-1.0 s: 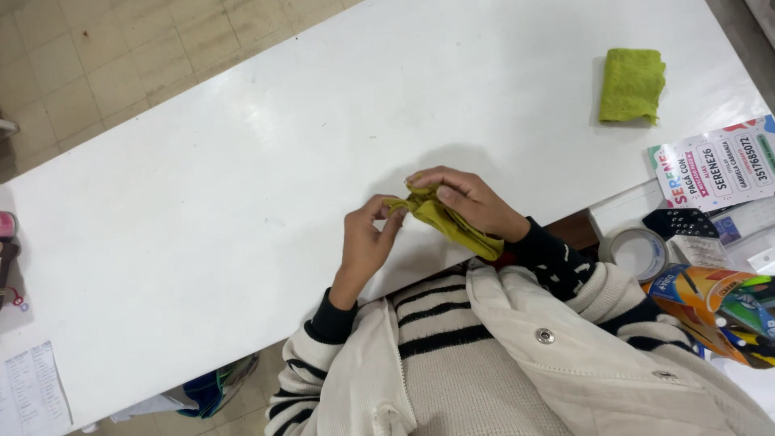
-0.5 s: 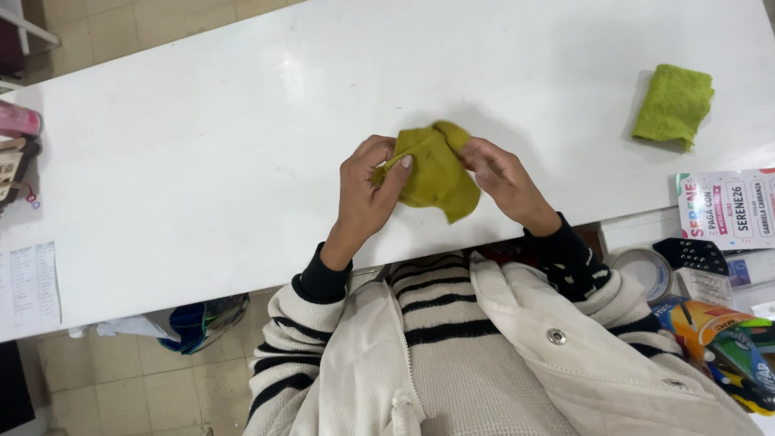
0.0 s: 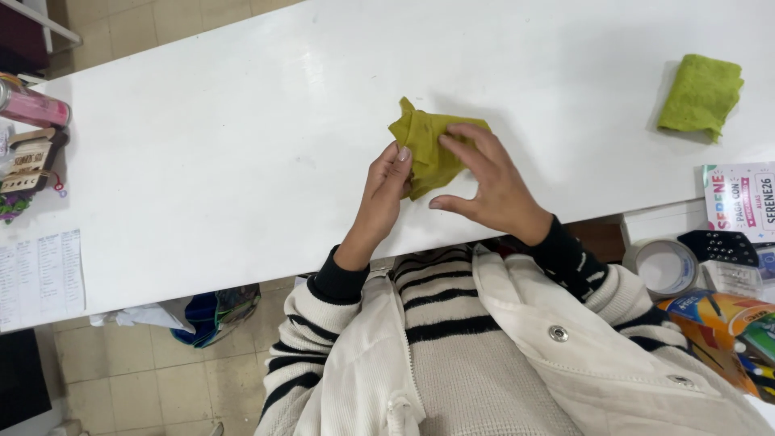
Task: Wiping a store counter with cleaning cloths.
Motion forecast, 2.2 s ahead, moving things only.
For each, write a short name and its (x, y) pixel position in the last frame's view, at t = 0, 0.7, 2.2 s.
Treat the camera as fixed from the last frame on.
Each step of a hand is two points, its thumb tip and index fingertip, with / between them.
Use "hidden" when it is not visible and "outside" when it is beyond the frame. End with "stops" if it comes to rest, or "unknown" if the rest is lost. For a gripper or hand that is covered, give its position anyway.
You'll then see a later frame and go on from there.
olive green cleaning cloth: (434, 148) (437, 154) (385, 173)
left hand: (407, 149)/(423, 156) (401, 152)/(406, 162) (339, 191)/(335, 186)
right hand: (432, 205)/(443, 139) (461, 160)/(454, 151) (485, 142)/(466, 126)

